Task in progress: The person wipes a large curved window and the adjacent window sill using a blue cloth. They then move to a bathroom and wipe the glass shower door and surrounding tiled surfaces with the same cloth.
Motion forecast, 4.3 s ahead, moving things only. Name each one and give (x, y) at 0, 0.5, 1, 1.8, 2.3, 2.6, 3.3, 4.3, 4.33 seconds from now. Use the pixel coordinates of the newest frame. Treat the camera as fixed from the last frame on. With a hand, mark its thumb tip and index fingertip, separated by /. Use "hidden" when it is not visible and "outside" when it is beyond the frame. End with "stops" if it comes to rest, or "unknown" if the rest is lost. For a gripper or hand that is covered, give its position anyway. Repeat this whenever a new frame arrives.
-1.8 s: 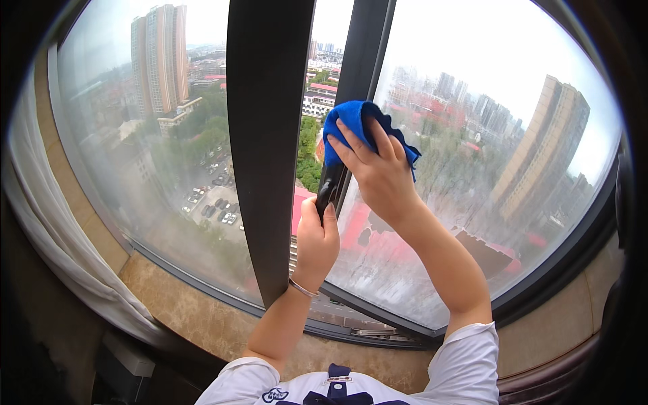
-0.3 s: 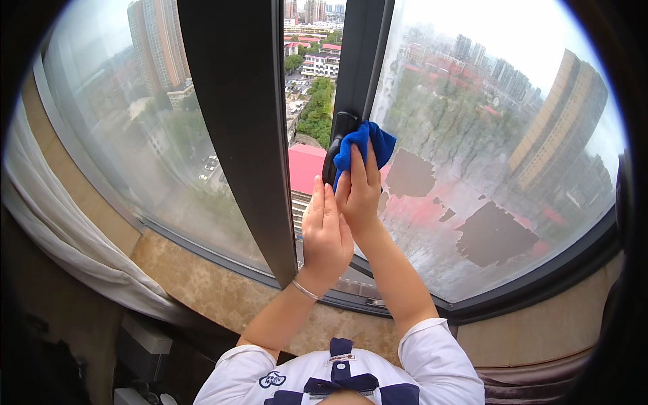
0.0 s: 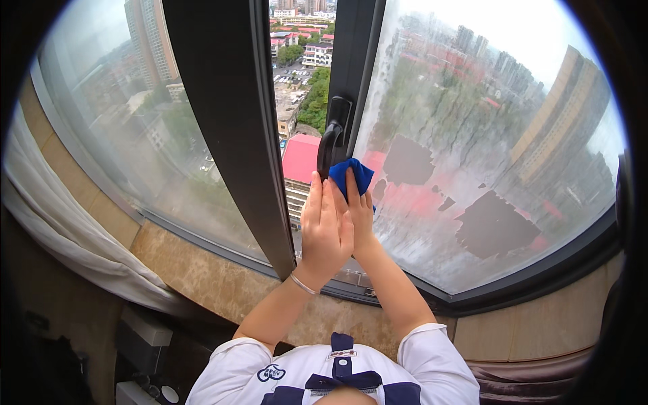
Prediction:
blue cloth: (351, 177) (346, 204) (339, 194) (335, 210) (342, 174) (329, 231) (349, 250) (371, 263) (377, 267)
left hand: (341, 214)/(324, 183) (334, 232)/(315, 202) (334, 234)/(319, 205) (355, 221)/(342, 204) (359, 191)/(337, 171) (346, 234)/(322, 222) (360, 262)/(344, 241) (386, 276)/(370, 256) (393, 280)/(378, 260)
right hand: (335, 196)/(330, 176) (339, 215)/(329, 199) (331, 211)/(321, 195) (367, 228)/(365, 215) (377, 234)/(378, 221) (369, 244)/(369, 233) (376, 256)/(378, 247) (417, 288)/(420, 279) (421, 288)/(424, 279)

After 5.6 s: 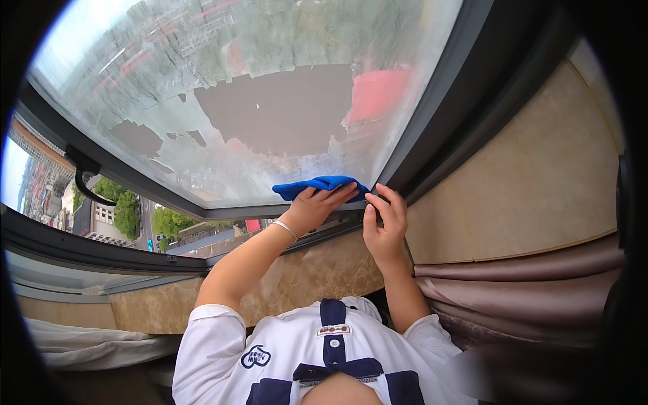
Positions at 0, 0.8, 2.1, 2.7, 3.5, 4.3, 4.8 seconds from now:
blue cloth: (320, 188) (331, 123) (297, 139) (249, 150) (136, 118) (198, 168) (243, 195)
left hand: (329, 198)/(354, 189) (357, 139)/(389, 128) (322, 157)/(328, 134) (275, 163)/(265, 141) (167, 106)/(133, 87) (229, 163)/(201, 151) (262, 185)/(229, 195)
right hand: (371, 206)/(371, 196) (389, 192)/(388, 181) (329, 180)/(329, 159) (256, 192)/(244, 179) (185, 210)/(167, 203) (224, 219)/(212, 204) (246, 213)/(237, 198)

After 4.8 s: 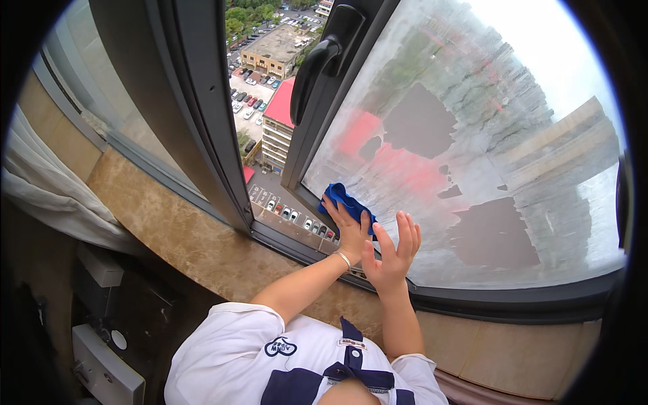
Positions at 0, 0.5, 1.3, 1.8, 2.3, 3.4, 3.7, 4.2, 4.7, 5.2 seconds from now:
blue cloth: (347, 208) (412, 220) (479, 238) (419, 246) (588, 238) outside (420, 72) (615, 186) (618, 207) (541, 263)
left hand: (369, 214)/(337, 196) (427, 243)/(440, 227) (487, 256)/(514, 251) (386, 222)/(402, 211) (455, 191)/(467, 149) (409, 188)/(423, 152) (399, 202)/(415, 177) (475, 221)/(502, 196) (491, 249)/(518, 237) (494, 242)/(521, 229)
right hand: (369, 242)/(375, 227) (436, 267)/(450, 256) (429, 288)/(456, 279) (392, 236)/(417, 231) (575, 202)/(607, 212) (427, 2)/outside (400, 89)/(386, 70) unknown

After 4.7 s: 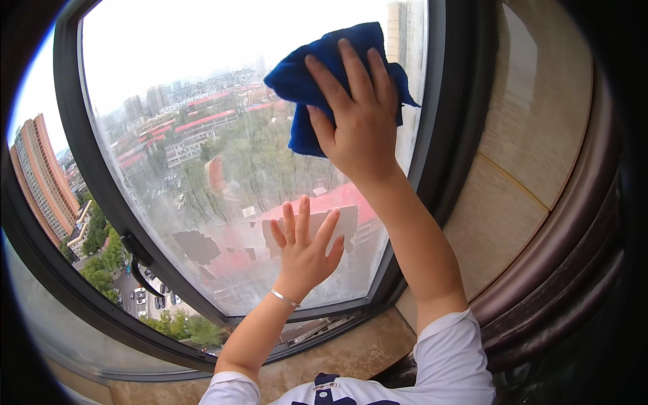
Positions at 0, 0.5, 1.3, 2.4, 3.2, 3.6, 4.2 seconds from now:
blue cloth: (337, 89) (382, 192) (366, 228) (373, 266) (367, 268) (362, 298) (406, 195)
left hand: (335, 237)/(334, 211) (334, 230)/(333, 203) (330, 266)/(317, 239) (365, 285)/(355, 256) (355, 291)/(346, 261) (359, 294)/(349, 266) (373, 279)/(363, 245)
right hand: (308, 104)/(305, 65) (358, 202)/(372, 176) (346, 243)/(357, 216) (355, 279)/(375, 263) (339, 273)/(363, 258) (339, 300)/(367, 288) (391, 197)/(415, 167)

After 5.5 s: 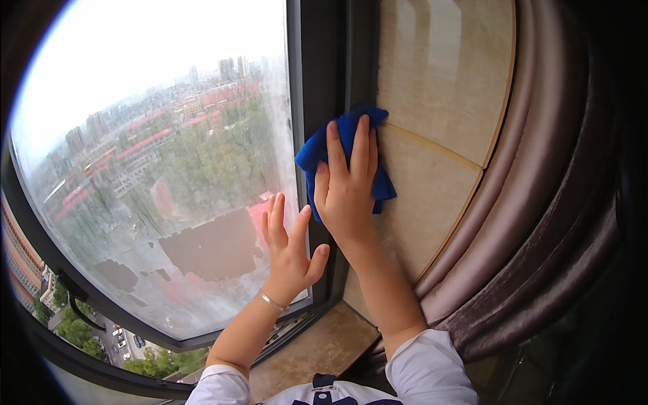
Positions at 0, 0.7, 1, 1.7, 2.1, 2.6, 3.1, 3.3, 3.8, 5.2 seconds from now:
blue cloth: (344, 162) (343, 215) (336, 282) (337, 277) (330, 310) (347, 341) (344, 328) (337, 350) (351, 335) (349, 349)
left hand: (324, 243)/(305, 207) (324, 263)/(307, 229) (325, 282)/(312, 253) (311, 318)/(298, 298) (325, 332)/(314, 315) (316, 348)/(307, 333) (326, 357)/(323, 339) (335, 355)/(335, 339) (367, 353)/(359, 331) (359, 370)/(364, 350)
right hand: (323, 162)/(329, 126) (326, 222)/(348, 199) (319, 290)/(336, 275) (332, 287)/(342, 270) (332, 321)/(335, 303) (337, 350)/(343, 330) (331, 334)/(338, 315) (342, 349)/(343, 335) (370, 323)/(369, 322) (384, 338)/(381, 334)

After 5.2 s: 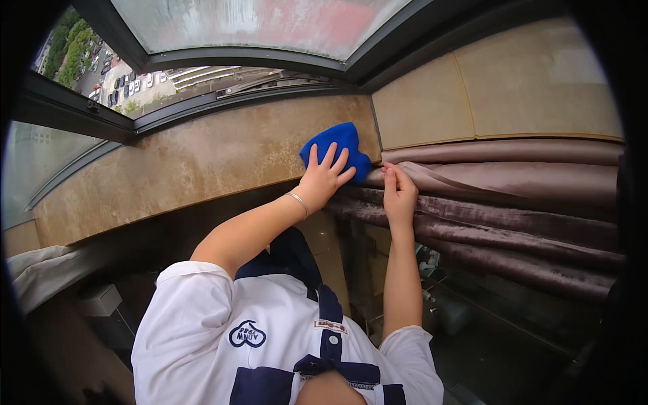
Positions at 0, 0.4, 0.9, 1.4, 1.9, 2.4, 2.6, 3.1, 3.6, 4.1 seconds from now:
blue cloth: (335, 153) (314, 145) (482, 131) (469, 114) (539, 76) (408, 108) (464, 89) (394, 108) (460, 113) (465, 117)
left hand: (327, 184)/(350, 166) (308, 156)/(305, 153) (494, 175)/(498, 129) (489, 156)/(504, 107) (562, 120)/(580, 95) (422, 137)/(426, 110) (485, 137)/(498, 110) (410, 126)/(408, 100) (482, 161)/(490, 124) (469, 164)/(491, 149)
right hand: (386, 169)/(384, 163) (435, 175)/(460, 156) (510, 193)/(539, 181) (551, 144)/(570, 129) (551, 153)/(565, 133) (520, 134)/(529, 115) (499, 133)/(506, 108) (438, 138)/(442, 116) (505, 151)/(512, 130) (514, 177)/(527, 155)

